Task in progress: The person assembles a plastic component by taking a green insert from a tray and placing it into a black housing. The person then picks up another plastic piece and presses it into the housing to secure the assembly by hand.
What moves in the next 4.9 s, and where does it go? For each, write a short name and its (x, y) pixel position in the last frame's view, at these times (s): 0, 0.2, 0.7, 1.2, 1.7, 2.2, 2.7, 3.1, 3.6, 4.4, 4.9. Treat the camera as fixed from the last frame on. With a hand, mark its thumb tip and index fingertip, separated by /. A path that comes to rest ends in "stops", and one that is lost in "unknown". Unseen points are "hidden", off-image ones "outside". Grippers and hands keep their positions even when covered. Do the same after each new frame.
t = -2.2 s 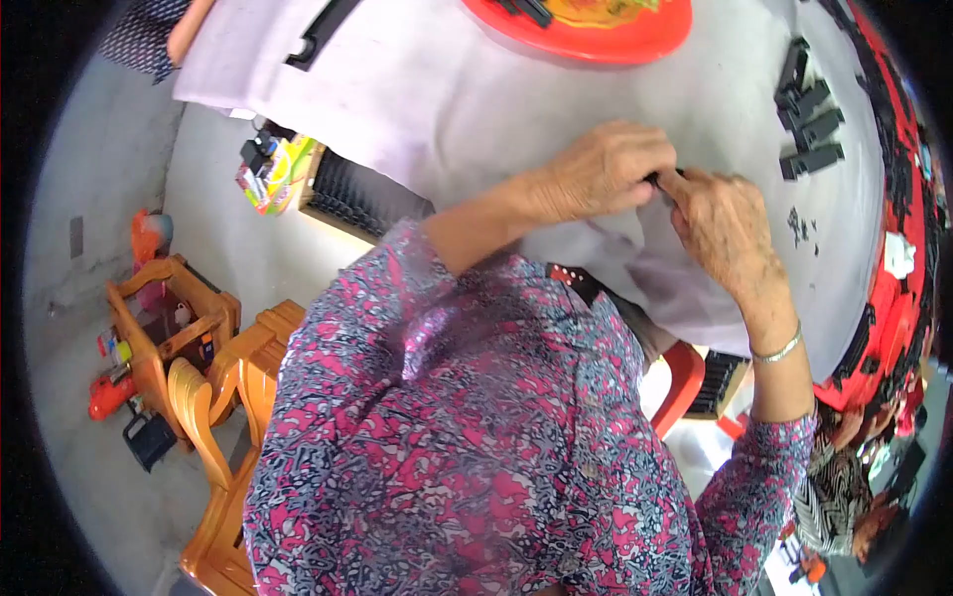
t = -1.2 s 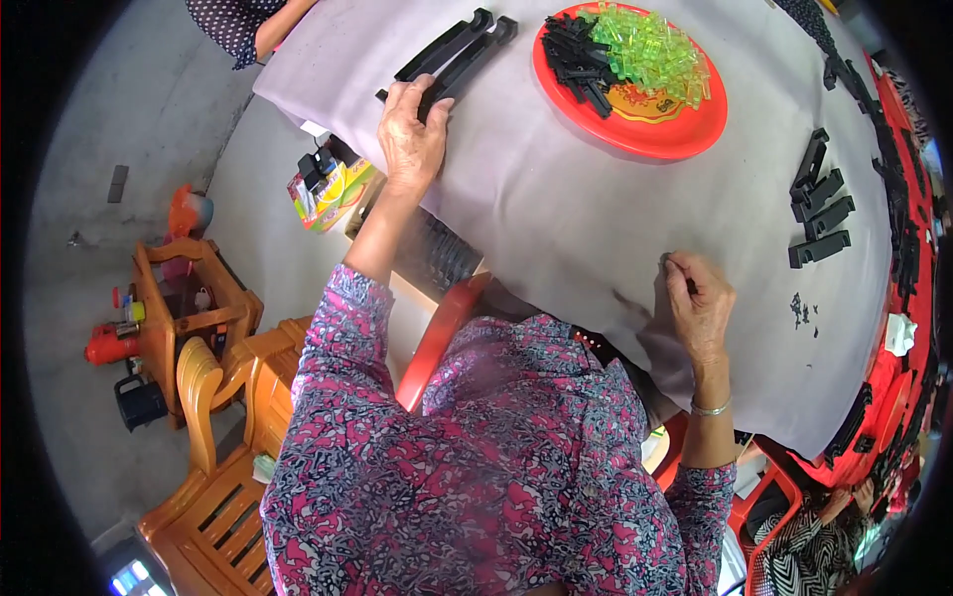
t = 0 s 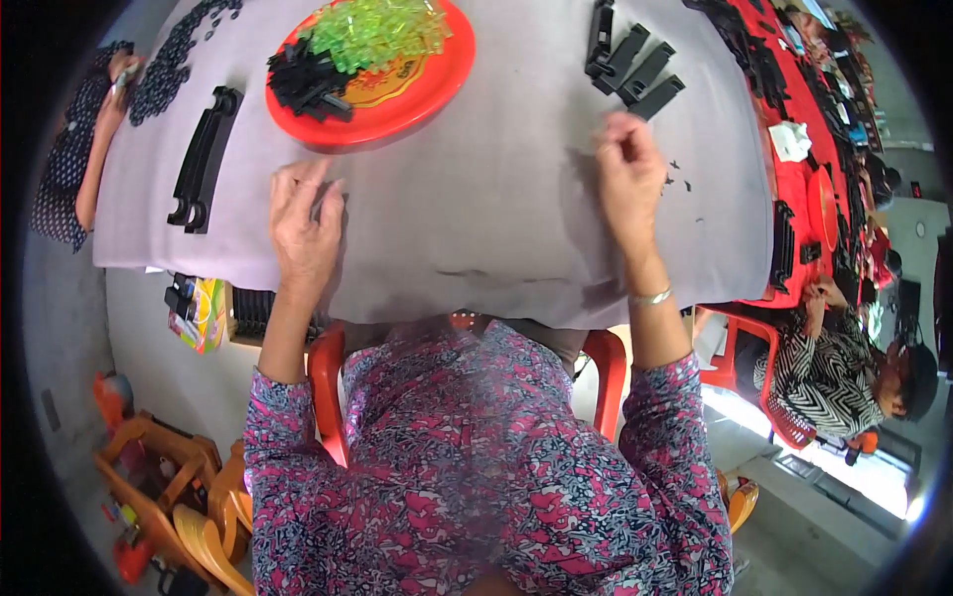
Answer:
long black plastic housing: (652, 101) (652, 101) (646, 107) (530, 135) (472, 178) (490, 180) (487, 183) (497, 188) (482, 196) stops
translucent green insert: hidden hidden hidden hidden hidden hidden hidden (453, 65) (504, 198) (504, 185) (492, 184)
left hand: (337, 187)/(328, 160) (356, 201)/(357, 178) (361, 222)/(364, 211) (414, 202)/(391, 150) (449, 194)/(443, 146) (455, 197)/(452, 161) (463, 200)/(461, 163) (463, 200)/(461, 164) (484, 212)/(483, 167) (476, 206)/(478, 159) (473, 201)/(479, 163)
right hand: (599, 139)/(601, 125) (651, 107)/(678, 107) (631, 95)/(657, 103) (569, 177)/(561, 153) (523, 200)/(507, 185) (450, 90)/(448, 80) (401, 65)/(413, 58) (466, 78)/(466, 73) (522, 205)/(514, 187) (527, 196)/(522, 181) (516, 191)/(511, 180)

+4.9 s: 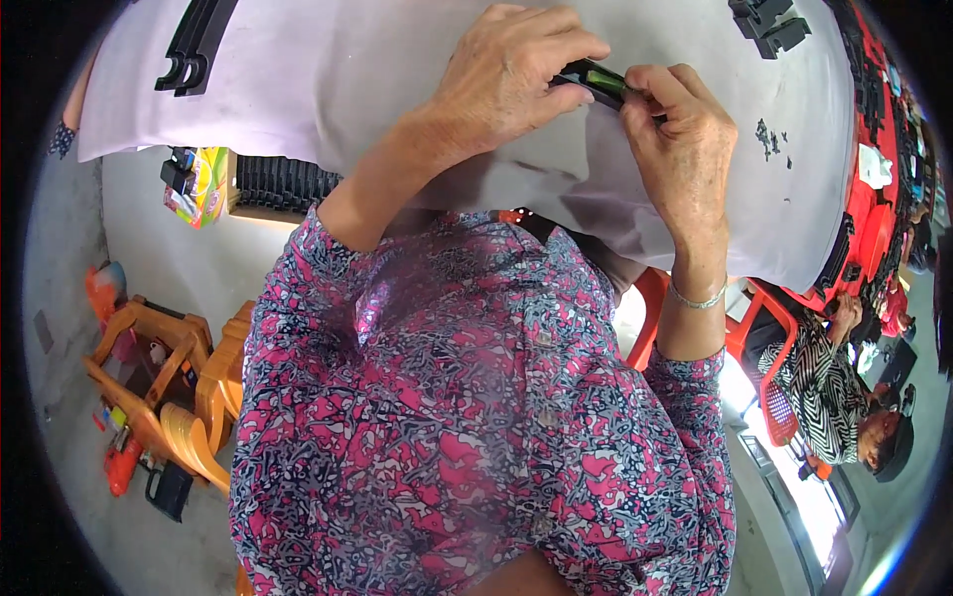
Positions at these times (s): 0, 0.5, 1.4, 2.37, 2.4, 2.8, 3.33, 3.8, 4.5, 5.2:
left hand: (576, 91)/(596, 50) (576, 90)/(596, 53) (582, 82)/(604, 73) (580, 78)/(599, 72) (579, 77)/(598, 72) (579, 82)/(587, 72) (566, 79)/(569, 66) (570, 85)/(581, 67) (572, 86)/(593, 72) (581, 87)/(593, 83)
right hand: (631, 97)/(629, 82) (636, 97)/(639, 88) (592, 119)/(615, 88) (597, 123)/(597, 82) (596, 122)/(597, 83) (604, 126)/(590, 82) (611, 115)/(605, 94) (632, 74)/(628, 66) (601, 70)/(604, 77) (598, 84)/(607, 86)

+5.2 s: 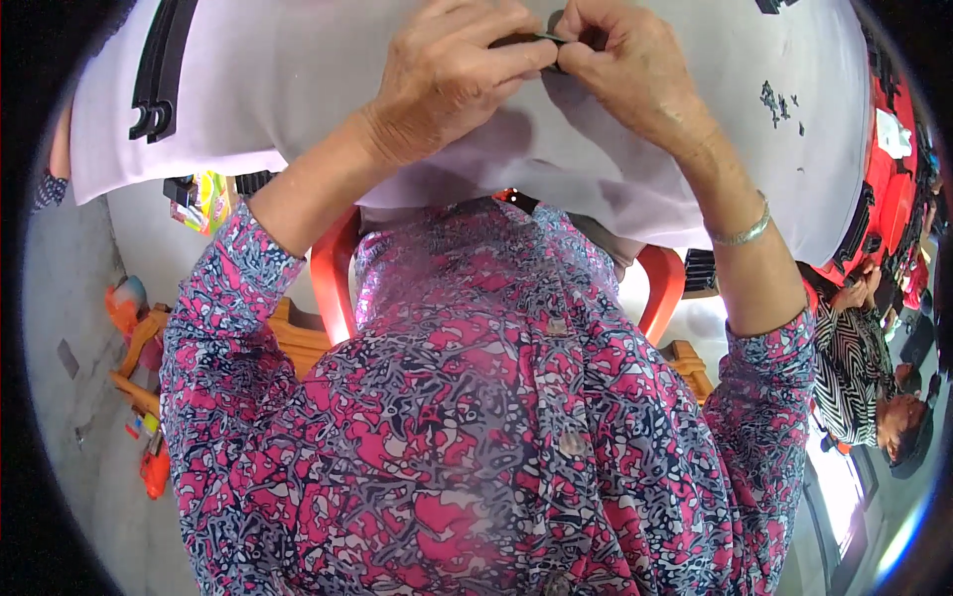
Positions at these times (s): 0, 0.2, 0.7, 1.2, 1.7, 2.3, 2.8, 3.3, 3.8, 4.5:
long black plastic housing: (554, 48) (555, 49) (580, 52) (583, 51) (583, 43) (593, 43) (573, 46) (570, 44) (496, 54) (531, 39)
left hand: (541, 55)/(551, 50) (540, 54)/(546, 45) (522, 60)/(539, 39) (546, 49)/(560, 38) (566, 61)/(580, 44) (563, 62)/(597, 40) (447, 63)/(454, 22) (453, 34)/outside (482, 61)/(459, 27) (493, 48)/(476, 6)
right hand: (563, 49)/(575, 50) (569, 48)/(573, 50) (671, 62)/(667, 52) (617, 58)/(607, 51) (609, 50)/(611, 48) (604, 40)/(600, 35) (604, 110)/(602, 96) outside outside outside

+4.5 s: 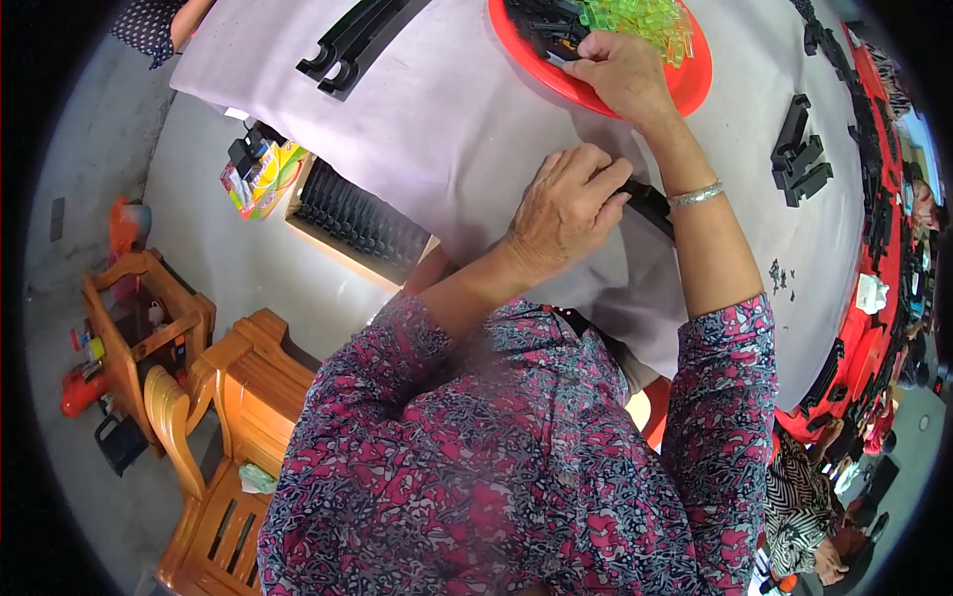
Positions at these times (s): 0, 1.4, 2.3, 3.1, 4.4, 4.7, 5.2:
long black plastic housing: (648, 206) (640, 205) (673, 222) (669, 223) (673, 230) stops
small black plastic cover piece: (564, 52) (656, 202) (705, 248) (678, 221) (682, 228) stops
left hand: (618, 200)/(627, 168) (644, 192)/(648, 162) (637, 210)/(668, 186) (644, 218)/(658, 205) (658, 221)/(668, 215) (651, 225)/(662, 214) (650, 233)/(658, 222)
right hand: (564, 68)/(577, 64) (671, 216)/(666, 203) (712, 265)/(707, 267) (699, 231)/(691, 238) (703, 237)/(699, 243) stops

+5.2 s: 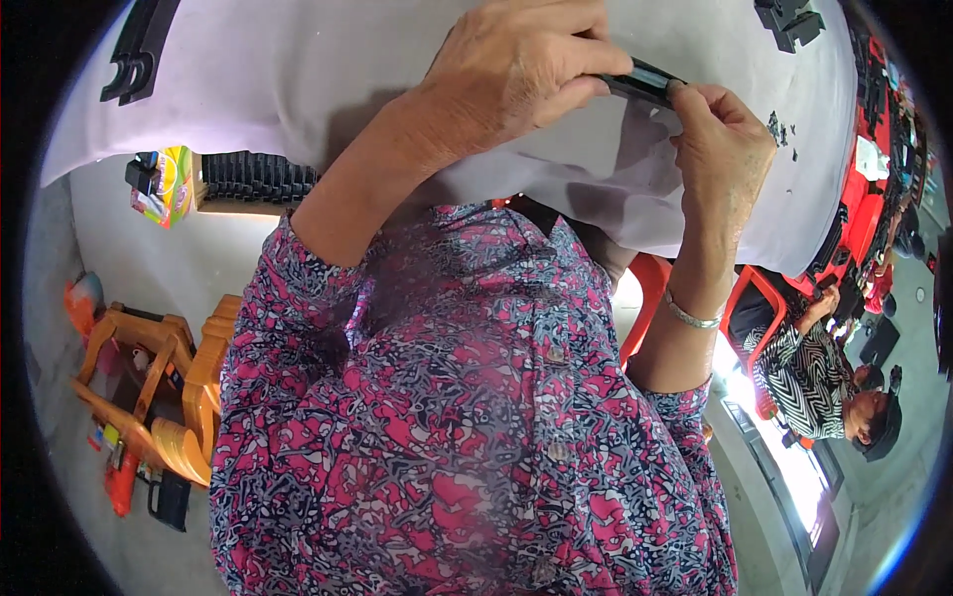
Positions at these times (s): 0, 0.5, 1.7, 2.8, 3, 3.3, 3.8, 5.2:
long black plastic housing: (637, 82) (637, 78) (638, 78) (614, 71) (613, 69) (613, 66) (611, 70) (639, 78)
small black plastic cover piece: (649, 77) (648, 76) (642, 79) (618, 66) (615, 65) (616, 61) (613, 63) (649, 75)
left hand: (598, 86)/(608, 70) (590, 78)/(620, 68) (584, 88)/(618, 73) (592, 81)/(607, 68) (593, 85)/(603, 72) (581, 84)/(592, 67) (582, 88)/(588, 74) (593, 81)/(624, 68)
right hand: (680, 91)/(673, 100) (674, 86)/(671, 92) (707, 85)/(705, 86) (641, 70)/(647, 70) (633, 71)/(650, 75) (626, 65)/(652, 71) (627, 68)/(654, 74) (650, 104)/(662, 87)

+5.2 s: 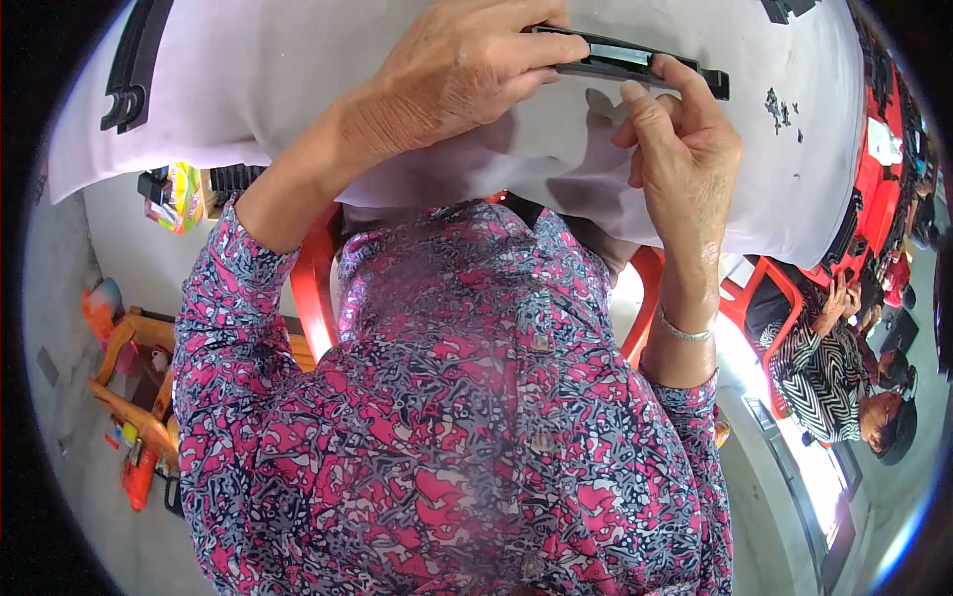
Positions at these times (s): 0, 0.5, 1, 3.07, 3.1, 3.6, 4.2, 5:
left hand: (560, 67)/(586, 49) (555, 63)/(582, 52) (552, 65)/(567, 52) (562, 67)/(589, 57) (563, 68)/(589, 58) (559, 81)/(578, 61) (555, 72)/(588, 49) (563, 79)/(598, 66)
right hand: (622, 85)/(640, 68) (640, 50)/(641, 63) (666, 59)/(654, 70) (656, 55)/(651, 71) (657, 55)/(652, 71) (660, 58)/(653, 72) stops

